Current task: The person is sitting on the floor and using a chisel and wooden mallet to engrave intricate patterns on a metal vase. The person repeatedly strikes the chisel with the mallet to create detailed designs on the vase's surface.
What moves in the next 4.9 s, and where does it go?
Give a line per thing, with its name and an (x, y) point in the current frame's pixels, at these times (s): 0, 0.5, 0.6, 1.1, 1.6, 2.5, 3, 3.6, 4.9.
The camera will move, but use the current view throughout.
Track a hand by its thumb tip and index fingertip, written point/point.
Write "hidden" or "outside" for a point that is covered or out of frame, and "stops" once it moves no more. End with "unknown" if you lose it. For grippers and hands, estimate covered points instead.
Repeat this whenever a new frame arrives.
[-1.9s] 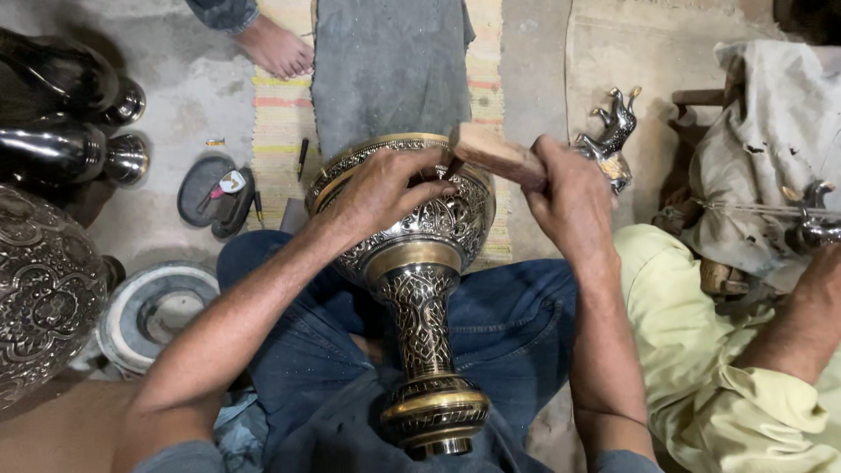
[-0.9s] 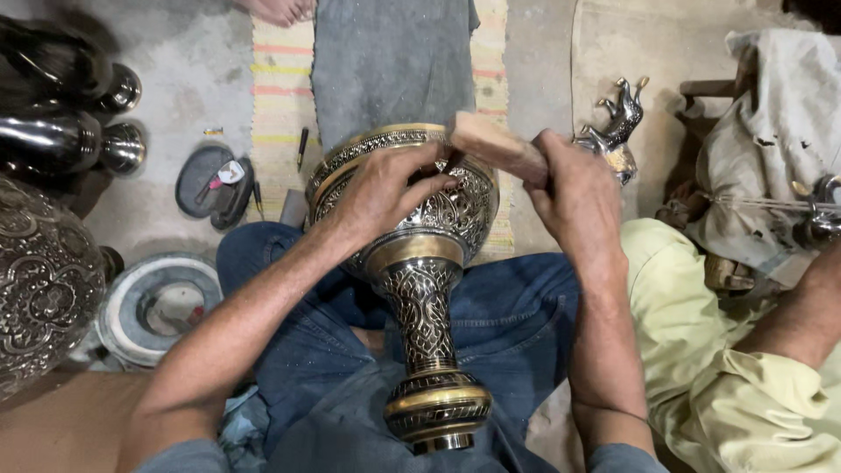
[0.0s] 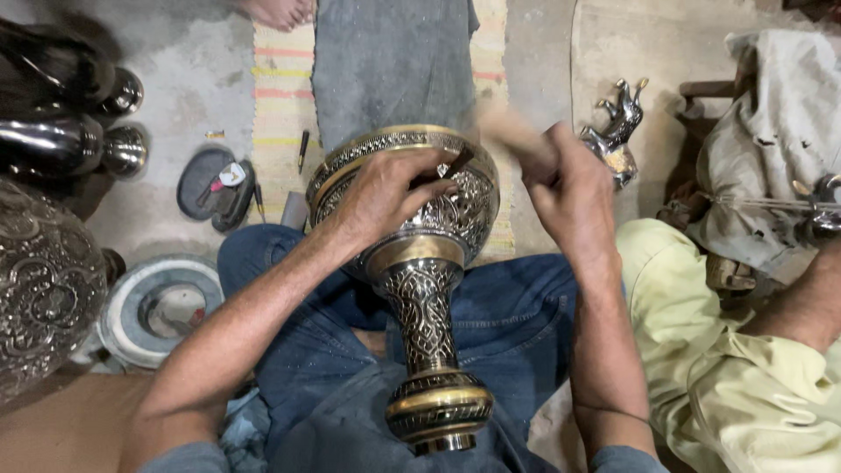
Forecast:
wooden stick mallet: (526, 143) (507, 153) (516, 149) (507, 161) (512, 154) (507, 159) (508, 171) (518, 189) (557, 216)
small metal chisel: (455, 164) (446, 170) (449, 171) (444, 174) (444, 174) (443, 176) (443, 187) (447, 195) (460, 213)
left hand: (450, 192)/(455, 161) (446, 195)/(453, 162) (447, 196)/(451, 165) (442, 198)/(447, 171) (442, 201)/(445, 173) (439, 206)/(444, 177) (442, 207)/(449, 182) (442, 213)/(454, 187) (448, 231)/(465, 212)
right hand: (526, 167)/(554, 154) (526, 178)/(544, 157) (524, 175)/(549, 155) (529, 187)/(545, 161) (526, 181)/(544, 157) (528, 189)/(538, 167) (532, 192)/(544, 169) (529, 206)/(544, 176) (519, 205)/(526, 210)

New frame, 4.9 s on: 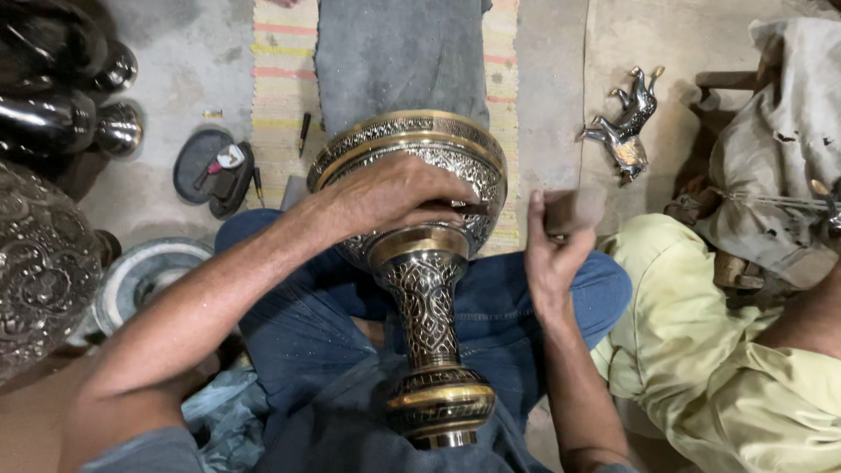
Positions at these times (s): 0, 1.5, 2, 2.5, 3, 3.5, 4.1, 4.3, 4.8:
wooden stick mallet: (569, 214) (562, 235) (519, 238) (500, 149) (447, 24) (421, 11) (417, 4) (410, 6) (398, 11)
small metal chisel: (469, 208) (462, 223) (458, 233) (339, 117) (342, 111) (351, 115) (352, 121) (360, 118) (355, 114)
left hand: (456, 225)/(475, 206) (445, 231)/(472, 217) (442, 231)/(469, 223) (365, 132)/(355, 104) (367, 121)/(351, 118) (371, 124)/(360, 113) (377, 127)/(363, 123) (376, 128)/(365, 124) (380, 130)/(366, 129)
right hand: (530, 201)/(538, 207) (532, 201)/(542, 209) (528, 199)/(540, 204) (510, 161)/(512, 133) (446, 24)/(436, 8) (410, 11)/(406, 2) (407, 10)/(391, 2) (401, 12)/(385, 0) (412, 18)/(402, 0)

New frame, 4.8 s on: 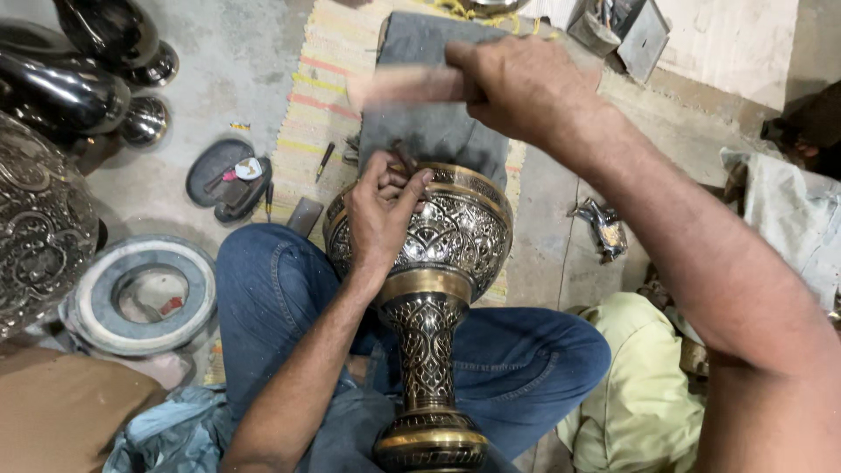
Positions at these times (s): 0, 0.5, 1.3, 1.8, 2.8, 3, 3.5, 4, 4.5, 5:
wooden stick mallet: (467, 85) (492, 92) (498, 103) (482, 93) (493, 102) (493, 102) (504, 109) (508, 86) (508, 107) (511, 92)
small metal chisel: (405, 158) (408, 165) (415, 166) (413, 156) (423, 158) (429, 163) (418, 155) (429, 154) (427, 160) (434, 158)
left hand: (425, 175)/(410, 172) (428, 176)/(412, 172) (433, 177)/(416, 174) (432, 175)/(417, 166) (438, 179)/(425, 170) (442, 185)/(429, 172) (431, 175)/(421, 164) (440, 178)/(438, 158) (438, 179)/(429, 168) (445, 182)/(439, 174)
right hand: (476, 94)/(471, 78) (479, 91)/(469, 77) (484, 96)/(477, 83) (495, 104)/(490, 83) (499, 118)/(501, 93) (500, 119)/(501, 96) (510, 118)/(506, 93) (519, 119)/(516, 101) (509, 126)/(508, 94) (522, 118)/(517, 101)

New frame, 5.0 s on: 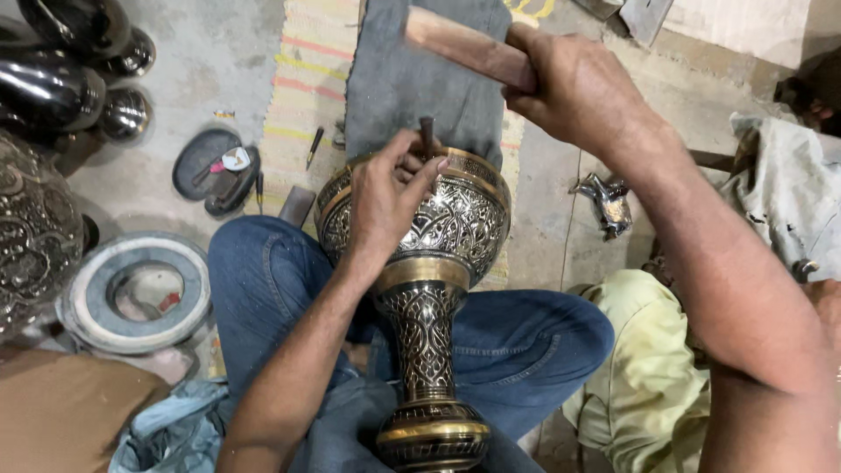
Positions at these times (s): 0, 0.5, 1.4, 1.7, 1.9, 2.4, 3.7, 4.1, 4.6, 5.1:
wooden stick mallet: (506, 63) (509, 106) (524, 99) (492, 108) (489, 109) (533, 114) (547, 111) (549, 119) (515, 109) (544, 126)
small metal chisel: (427, 139) (434, 149) (419, 174) (412, 167) (414, 167) (423, 174) (426, 171) (431, 172) (433, 161) (442, 171)
left hand: (439, 164)/(433, 155) (444, 167)/(436, 152) (433, 182)/(419, 174) (429, 185)/(413, 182) (429, 186)/(415, 182) (434, 183)/(423, 179) (433, 184)/(427, 171) (436, 185)/(430, 175) (440, 184)/(433, 174) (451, 187)/(441, 179)
right hand: (519, 91)/(513, 72) (519, 111)/(511, 83) (503, 96)/(495, 79) (493, 111)/(495, 90) (496, 111)/(499, 93) (505, 108)/(509, 92) (524, 101)/(529, 88) (527, 118)/(534, 99) stops

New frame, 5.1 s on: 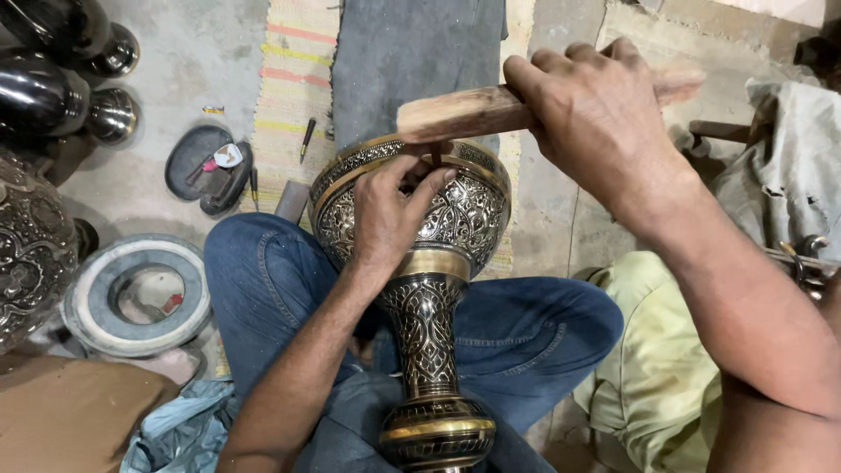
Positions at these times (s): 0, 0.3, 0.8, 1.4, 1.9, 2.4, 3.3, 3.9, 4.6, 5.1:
engraved metal vase: (422, 267) (422, 267) (422, 267) (422, 267) (422, 267) (428, 264) (443, 245) stops
wooden stick mallet: (539, 102) (510, 84) (535, 110) (533, 121) (533, 114) (554, 147) (571, 159) (585, 176) (556, 169) (596, 154)
small metal chisel: (435, 156) (438, 147) (443, 158) (451, 158) (454, 153) (423, 114) (515, 154) (512, 169) (504, 166) (510, 155)
left hand: (446, 173)/(436, 166) (449, 173)/(439, 160) (453, 179)/(436, 168) (460, 178)/(444, 162) (460, 184)/(454, 156) (436, 146)/(434, 111) (496, 180)/(518, 156) (487, 186)/(510, 165) (483, 183)/(511, 158) (491, 182)/(517, 151)
right hand: (520, 103)/(528, 78) (524, 114)/(533, 82) (533, 117)/(539, 88) (536, 132)/(543, 95) (540, 135)/(554, 105) (540, 172)/(566, 165) (552, 170)/(574, 156) (552, 168)/(574, 166) (552, 169)/(578, 163) (554, 180)/(580, 171)

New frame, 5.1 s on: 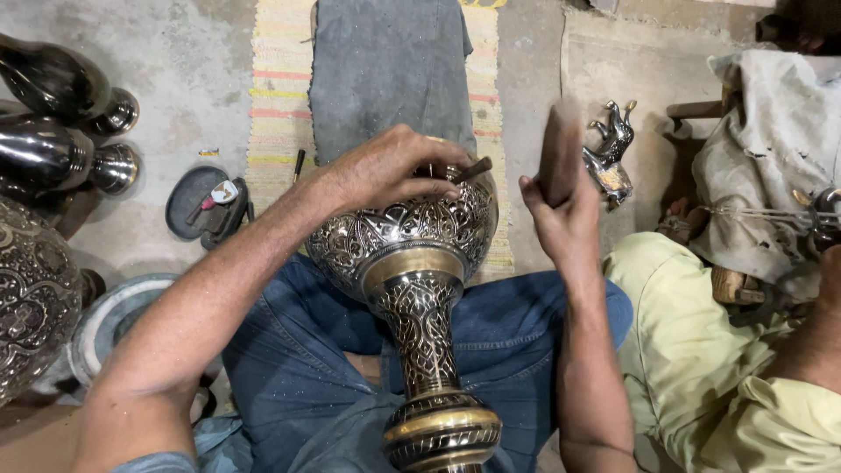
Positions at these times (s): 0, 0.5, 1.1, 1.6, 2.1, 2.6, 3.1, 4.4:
wooden stick mallet: (560, 160) (523, 164) (525, 172) (567, 156) (526, 179) (566, 168) (521, 186) (566, 159)
small metal chisel: (470, 172) (461, 171) (463, 177) (467, 175) (460, 180) (464, 183) (455, 186) (441, 174)
left hand: (457, 201)/(478, 167) (450, 200)/(470, 168) (446, 203)/(461, 179) (456, 203)/(473, 172) (449, 207)/(464, 179) (448, 209)/(464, 177) (440, 207)/(456, 181) (432, 203)/(441, 170)
right hand: (524, 191)/(547, 178) (529, 180)/(548, 154) (528, 188)/(550, 170) (531, 189)/(548, 179) (535, 194)/(557, 177) (527, 199)/(550, 188) (529, 202)/(551, 186) (530, 187)/(556, 153)

